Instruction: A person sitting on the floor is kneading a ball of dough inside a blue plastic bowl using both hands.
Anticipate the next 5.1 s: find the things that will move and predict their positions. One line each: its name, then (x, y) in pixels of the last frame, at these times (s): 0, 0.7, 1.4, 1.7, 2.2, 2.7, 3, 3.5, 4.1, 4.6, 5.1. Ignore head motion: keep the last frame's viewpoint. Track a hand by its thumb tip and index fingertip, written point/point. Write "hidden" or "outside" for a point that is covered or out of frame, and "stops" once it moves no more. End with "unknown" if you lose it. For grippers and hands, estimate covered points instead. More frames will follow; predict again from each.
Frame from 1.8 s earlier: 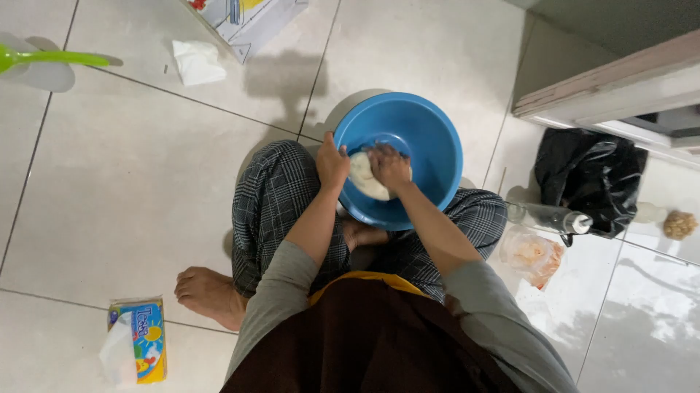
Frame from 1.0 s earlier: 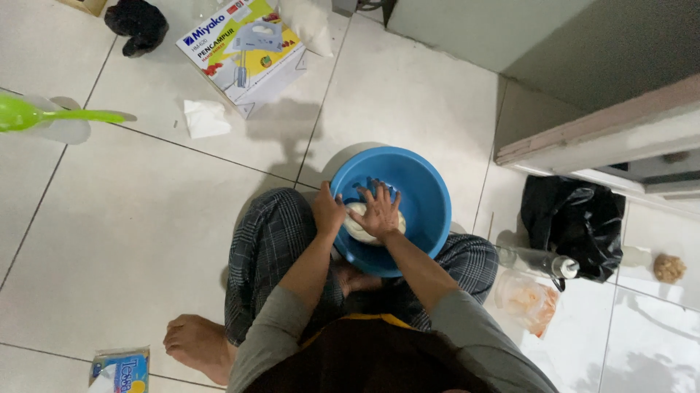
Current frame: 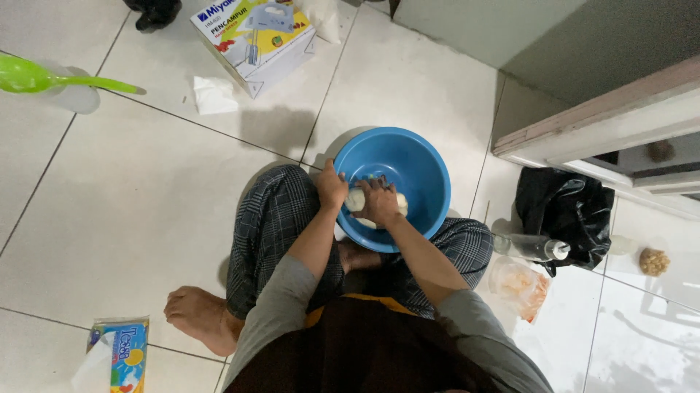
ball of white dough: (375, 205) (375, 195) (354, 198) (360, 187) (365, 182) (364, 205) (365, 207) (369, 190) (372, 194) (371, 213) (367, 208)
right hand: (348, 215)/(358, 184) (385, 199)/(410, 186) (341, 201)/(343, 183) (347, 177)/(354, 165) (363, 156)/(367, 155) (363, 197)/(370, 194) (346, 205)/(359, 198) (361, 162)/(364, 163) (367, 161)/(372, 165) (369, 206)/(378, 201) (349, 196)/(355, 189)

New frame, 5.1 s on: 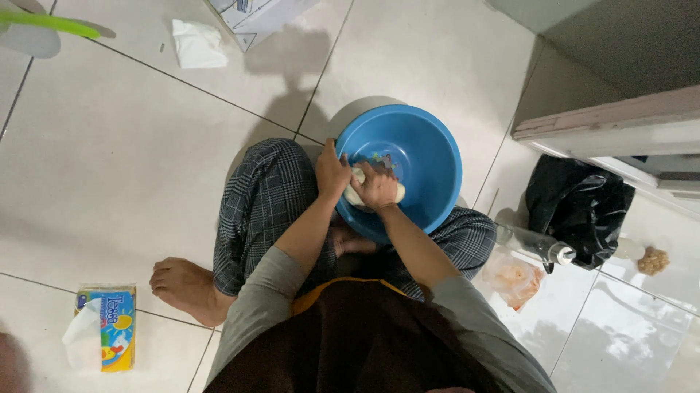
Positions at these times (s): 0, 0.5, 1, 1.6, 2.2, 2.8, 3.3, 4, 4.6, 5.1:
blue plastic bowl: (396, 174) (397, 172) (400, 165) (398, 171) (442, 161) (395, 166) (385, 170) (389, 167) (397, 147) (399, 161)
ball of white dough: (370, 190) (375, 176) (377, 185) (383, 203) (419, 197) (394, 189) (367, 194) (371, 168) (406, 164) (384, 177)
left hand: (344, 155)/(337, 145) (343, 154)/(337, 145) (345, 146)/(338, 138) (344, 147)/(348, 122) (384, 133)/(408, 102) (336, 142)/(343, 115) (331, 145)/(329, 126) (337, 141)/(326, 124) (342, 142)/(325, 121) (349, 140)/(336, 123)
right hand: (351, 175)/(359, 167) (362, 140)/(364, 149) (355, 185)/(355, 154) (377, 203)/(393, 178) (423, 183)/(446, 165) (402, 164)/(410, 157) (353, 180)/(371, 169) (348, 138)/(361, 137) (451, 146)/(446, 155) (405, 163)/(407, 165)

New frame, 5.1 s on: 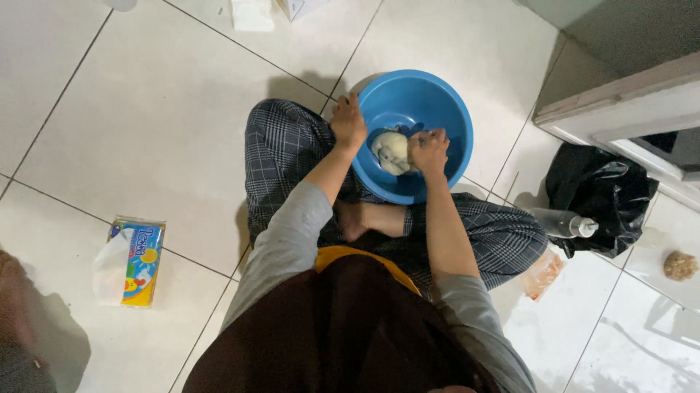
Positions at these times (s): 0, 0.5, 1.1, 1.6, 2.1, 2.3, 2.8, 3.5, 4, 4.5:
ball of white dough: (394, 152) (378, 151) (376, 132) (373, 155) (403, 138) (397, 130) (391, 143) (387, 134) (382, 144) (389, 157)
left hand: (362, 113)/(350, 94) (366, 106)/(352, 94) (355, 103)/(344, 86) (355, 108)/(343, 90) (349, 108)/(340, 87) (352, 108)/(340, 88) (352, 102)/(344, 97) (364, 91)/(354, 88) stops
right hand: (416, 138)/(417, 141) (357, 151)/(366, 132) (364, 100)/(372, 112) (362, 168)/(373, 142) (414, 144)/(435, 141) (401, 144)/(416, 118) (389, 132)/(400, 116) (387, 105)/(391, 106) (360, 126)/(367, 118) (388, 155)/(404, 144)

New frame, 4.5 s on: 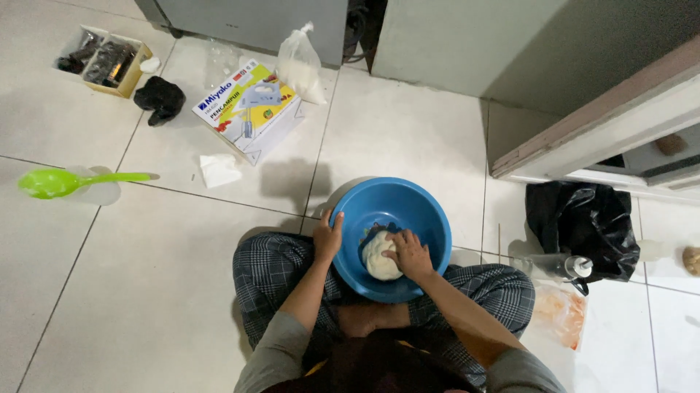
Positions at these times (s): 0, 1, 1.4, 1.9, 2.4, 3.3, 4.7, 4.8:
blue plastic bowl: (389, 239) (394, 237) (397, 233) (397, 230) (395, 228) (393, 228) (400, 229) (399, 230)
ball of white dough: (384, 255) (381, 254) (392, 254) (388, 251) (394, 228) (380, 250) (379, 240) (379, 242)
left hand: (344, 210)/(334, 209) (343, 220)/(333, 210) (347, 219)/(333, 207) (344, 222)/(335, 206) (342, 225)/(334, 207) (342, 220)/(337, 207) (350, 218)/(344, 210) (350, 217)/(345, 210)
right hand: (381, 255)/(393, 240) (366, 256)/(365, 245) (393, 243)/(409, 228) (386, 255)/(400, 232) (385, 255)/(384, 233) (373, 242)/(377, 241) (361, 210)/(363, 211) (363, 216)/(365, 211)

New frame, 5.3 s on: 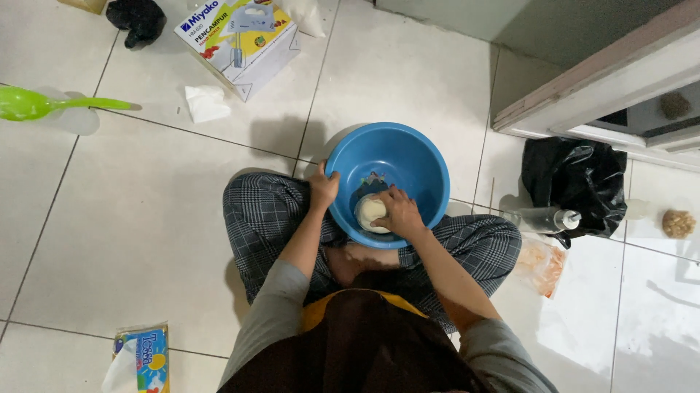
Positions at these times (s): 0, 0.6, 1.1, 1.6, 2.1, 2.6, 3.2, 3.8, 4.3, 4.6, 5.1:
ball of white dough: (374, 213) (397, 171) (377, 202) (364, 206) (374, 205) (374, 191) (378, 186) (376, 206) (397, 181) (384, 193) (378, 195)
right hand: (372, 224)/(380, 200) (386, 184)/(403, 177) (414, 172)/(416, 172) (350, 185)/(351, 187) (364, 218)/(373, 197) (360, 181)/(371, 169) (367, 160)/(379, 160) (367, 210)/(381, 186) (394, 180)/(406, 170) (369, 225)/(370, 216) (392, 165)/(396, 173)

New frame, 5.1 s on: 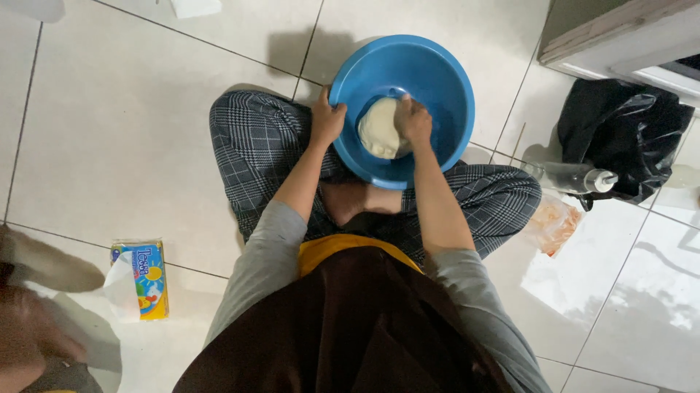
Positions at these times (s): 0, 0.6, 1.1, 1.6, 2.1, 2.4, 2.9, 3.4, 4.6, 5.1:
ball of white dough: (384, 128) (373, 143) (373, 131) (376, 145) (424, 111) (402, 121) (399, 113) (370, 119) (367, 130) (373, 125)
left hand: (340, 104)/(338, 87) (339, 107)/(330, 91) (341, 110)/(333, 94) (341, 108)/(335, 91) (341, 109)/(328, 90) (340, 109)/(334, 91) (344, 108)/(328, 90) (347, 107)/(329, 91) (349, 90)/(335, 88) (350, 89)/(340, 83)
right hand: (407, 94)/(409, 102) (355, 154)/(364, 126) (363, 114)/(375, 99) (375, 149)/(378, 124) (418, 122)/(436, 103) (379, 152)/(375, 149) (450, 94)/(436, 99) (358, 111)/(371, 88) (353, 99)/(356, 98) (360, 88)/(365, 90)

